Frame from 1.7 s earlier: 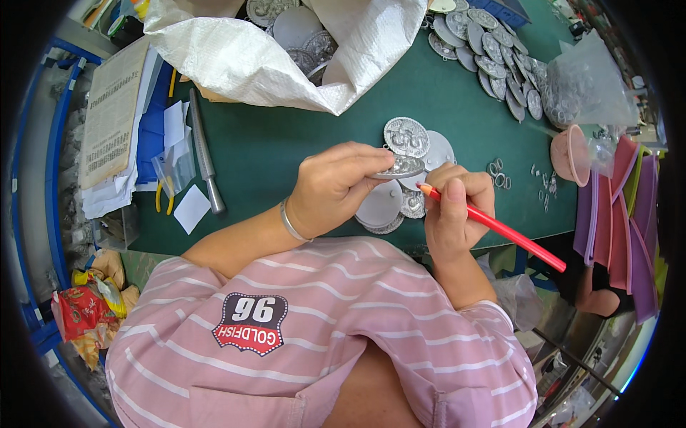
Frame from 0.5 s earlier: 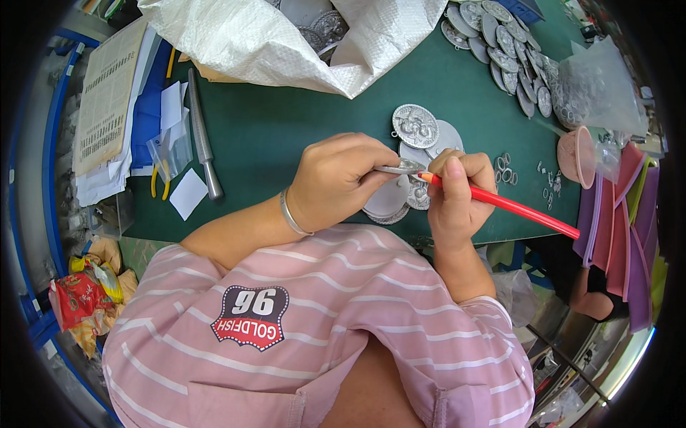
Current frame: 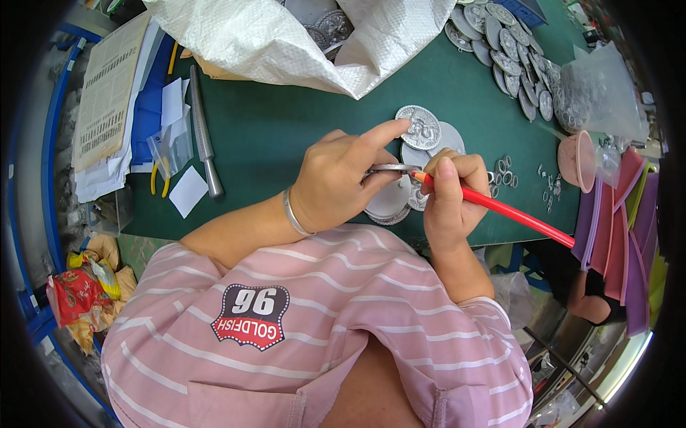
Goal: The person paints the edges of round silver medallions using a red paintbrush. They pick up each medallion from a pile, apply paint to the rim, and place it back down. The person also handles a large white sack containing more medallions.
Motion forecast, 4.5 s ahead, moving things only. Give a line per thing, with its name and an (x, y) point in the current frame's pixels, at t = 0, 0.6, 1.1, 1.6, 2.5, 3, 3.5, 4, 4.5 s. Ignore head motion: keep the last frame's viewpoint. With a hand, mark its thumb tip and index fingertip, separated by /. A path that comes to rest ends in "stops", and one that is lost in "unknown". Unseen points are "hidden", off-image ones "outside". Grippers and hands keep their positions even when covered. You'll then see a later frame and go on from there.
red pencil-like paintbrush: (494, 205) (463, 222) (475, 208) (500, 215) (488, 209) (485, 219) (463, 103) (357, 39) (423, 58)
large white sack: (300, 43) (300, 43) (300, 43) (300, 43) (300, 43) (300, 43) outside outside outside
round silver medallion: (393, 168) (390, 173) (397, 158) (402, 162) (426, 141) (421, 168) hidden hidden hidden
left hand: (393, 173)/(404, 122) (386, 174)/(408, 113) (386, 170)/(389, 146) (384, 166)/(392, 148) (379, 150)/(387, 129) (405, 131)/(427, 127) outside (289, 17)/outside (281, 17)/outside
right hand: (442, 160)/(443, 178) (423, 180)/(433, 172) (434, 159)/(452, 160) (434, 162)/(446, 172) (445, 146)/(461, 158) (459, 188)/(465, 169) (443, 58)/(453, 56) (371, 5)/outside (412, 18)/(407, 13)

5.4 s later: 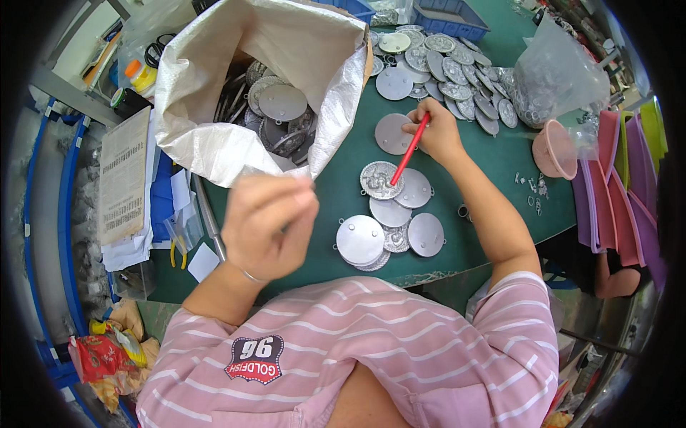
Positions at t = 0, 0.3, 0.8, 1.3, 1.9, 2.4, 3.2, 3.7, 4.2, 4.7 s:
red pencil-like paintbrush: (411, 149) (443, 218) (483, 246) (455, 245) (455, 228) (448, 230) (446, 228) (408, 250) (456, 231) (449, 212)
round silver medallion: (396, 134) (393, 172) (372, 203) (364, 211) (363, 221) (364, 220) (359, 220) (352, 213) (386, 204) (382, 212)
left hand: (318, 200)/(311, 184) (371, 230)/(358, 177) (357, 212)/(358, 200) (353, 217)/(353, 206) (355, 225)/(357, 216) (355, 224)/(358, 214) (355, 223)/(355, 187) (356, 218)/(349, 174) (358, 221)/(357, 211) (357, 223)/(361, 215)
right hand: (405, 133)/(422, 122) (414, 167)/(444, 162) (444, 198)/(443, 184) (385, 205)/(403, 218) (381, 208)/(400, 220) (383, 204)/(400, 217) (377, 209)/(394, 217) (369, 214)/(376, 208) (410, 203)/(431, 190) (405, 187)/(396, 195)

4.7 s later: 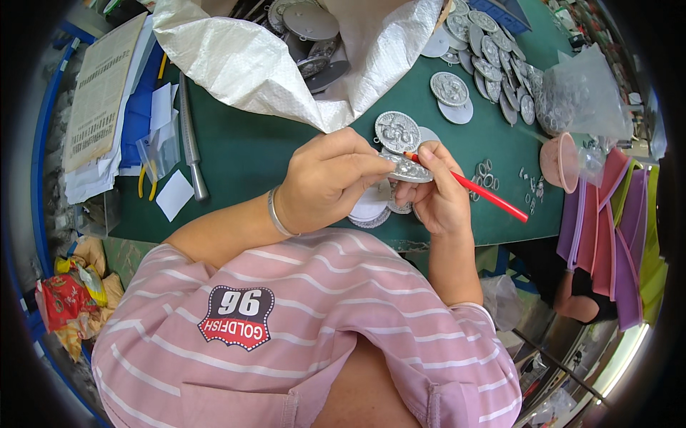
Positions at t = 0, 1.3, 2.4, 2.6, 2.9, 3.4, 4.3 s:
red pencil-like paintbrush: (469, 186) (460, 199) (458, 187) (449, 181) (446, 182) (468, 200) (630, 263)
round silver medallion: (403, 168) (390, 173) (388, 168) (392, 169) (400, 171) (405, 164) (392, 187)
left hand: (374, 173)/(386, 165) (371, 181)/(376, 176) (369, 180)/(379, 179) (381, 173)/(387, 147) (383, 168)/(384, 139) (373, 140)/(385, 157) (388, 138)/(414, 147)
right hand: (431, 147)/(417, 153) (423, 147)/(415, 137) (415, 151)/(420, 146) (412, 159)/(418, 152) (417, 163)/(419, 156) (429, 162)/(446, 150) (611, 281)/(602, 265)

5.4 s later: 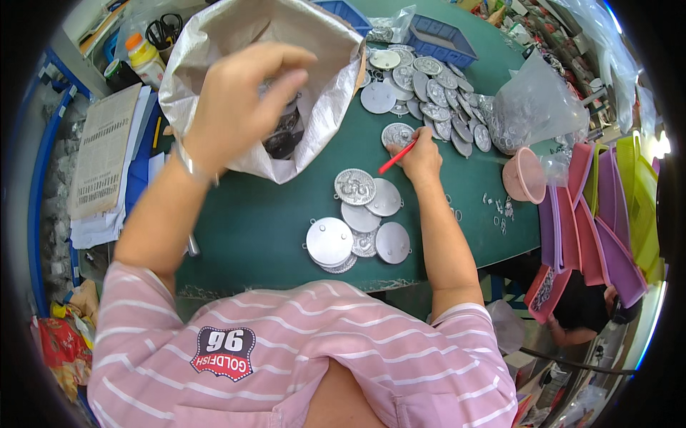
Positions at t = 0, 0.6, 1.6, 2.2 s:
red pencil-like paintbrush: (399, 155) (424, 233) (415, 229) (405, 239)
round silver medallion: (398, 137) (364, 201) (351, 213) (350, 211)
left hand: (290, 84)/(302, 64) (322, 188)/(343, 217) (350, 230)/(347, 190) (352, 231)/(347, 185)
right hand: (392, 146)/(417, 137) (383, 200)/(418, 190) (378, 197)/(385, 200) (371, 205)/(379, 208)

